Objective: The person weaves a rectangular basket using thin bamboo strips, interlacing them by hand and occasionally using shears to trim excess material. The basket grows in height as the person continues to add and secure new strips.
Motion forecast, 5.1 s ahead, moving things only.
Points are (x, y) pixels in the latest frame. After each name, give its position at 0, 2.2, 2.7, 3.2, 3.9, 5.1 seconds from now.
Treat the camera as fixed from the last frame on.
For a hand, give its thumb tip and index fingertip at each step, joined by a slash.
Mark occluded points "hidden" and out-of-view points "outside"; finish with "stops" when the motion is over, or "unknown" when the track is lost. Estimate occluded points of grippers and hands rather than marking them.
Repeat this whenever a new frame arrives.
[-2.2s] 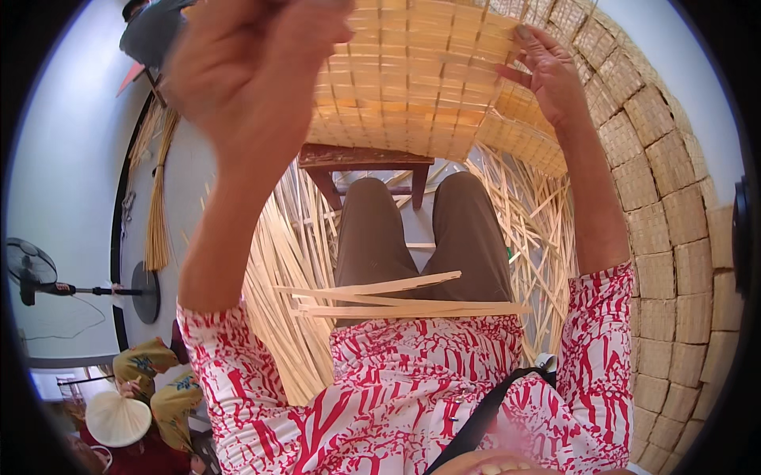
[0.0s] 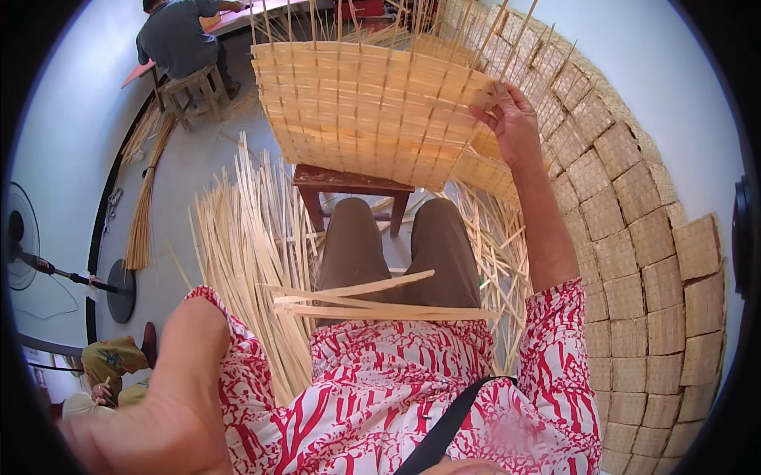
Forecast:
woven bamboo basket with upright stakes: (375, 109) (351, 173) (351, 173) (351, 173) (369, 106) (361, 110)
right hand: (501, 85)/(491, 82) (536, 472)/outside (525, 445)/(471, 469) (689, 231)/(709, 179) (485, 68)/(473, 67) (488, 69)/(476, 67)

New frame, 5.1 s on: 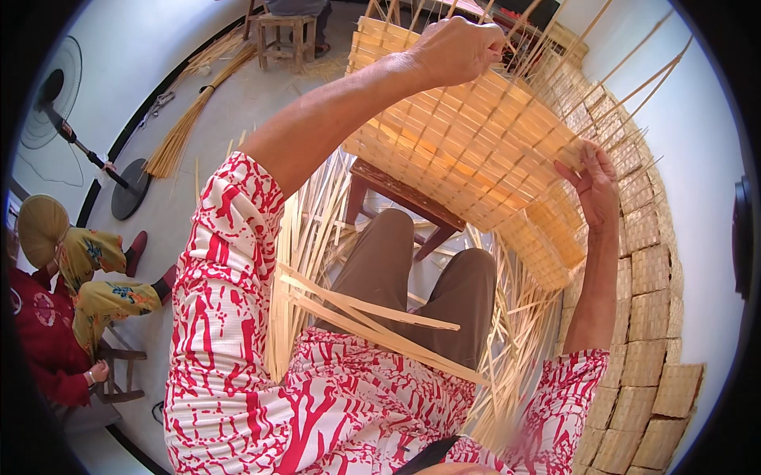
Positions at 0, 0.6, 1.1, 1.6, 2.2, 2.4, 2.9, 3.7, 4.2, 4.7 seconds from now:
woven bamboo basket with upright stakes: (458, 131) (458, 132) (452, 128) (448, 127) (451, 126) (451, 124) (465, 140) (455, 122) (452, 122) (436, 122)
thin bamboo strip: hidden hidden hidden hidden hidden hidden hidden hidden (507, 126) (438, 127)
left hand: (498, 52)/(490, 49) (489, 47)/(477, 43) (528, 129)/(530, 103) (522, 115)/(513, 109) (513, 103)/(513, 93) (523, 128)/(528, 120) (581, 152)/(581, 143) (558, 123)/(558, 118) (508, 122)/(505, 118) (501, 120)/(499, 116)
right hand: (591, 150)/(580, 142) (586, 146)/(574, 135) (582, 143)/(566, 131) (577, 140)/(562, 129) (578, 140)/(561, 129) (576, 143)/(564, 133) (571, 142)/(558, 138) (571, 140)/(563, 133) (581, 142)/(573, 135) (534, 121)/(532, 112)

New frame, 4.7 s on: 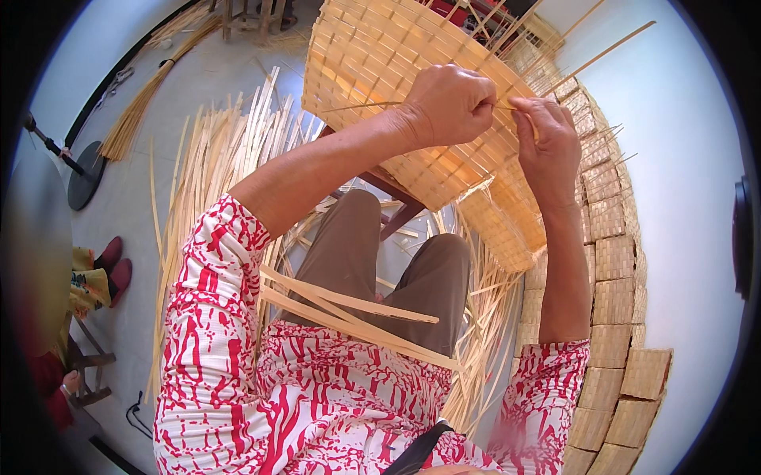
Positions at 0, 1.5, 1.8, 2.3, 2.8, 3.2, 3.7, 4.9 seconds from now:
woven bamboo basket with upright stakes: (416, 101) (411, 91) (412, 94) (414, 96) (414, 97) (419, 101) (420, 106) (435, 116)
thin bamboo strip: (419, 107) (489, 85) (505, 94) (525, 91) (525, 100) (519, 104) (536, 97) hidden
left hand: (487, 105)/(485, 101) (474, 62)/(468, 72) (484, 82)/(474, 82) (509, 84)/(494, 91) (515, 89)/(500, 94) (521, 95)/(511, 99) (532, 104)/(527, 103) (520, 81)/(513, 83)
right hand: (523, 110)/(521, 101) (526, 120)/(529, 118) (528, 115)/(532, 114) (534, 112)/(535, 113) (525, 115)/(529, 112) (502, 130)/(507, 114) (554, 97)/(545, 88) (554, 169)/(549, 157)

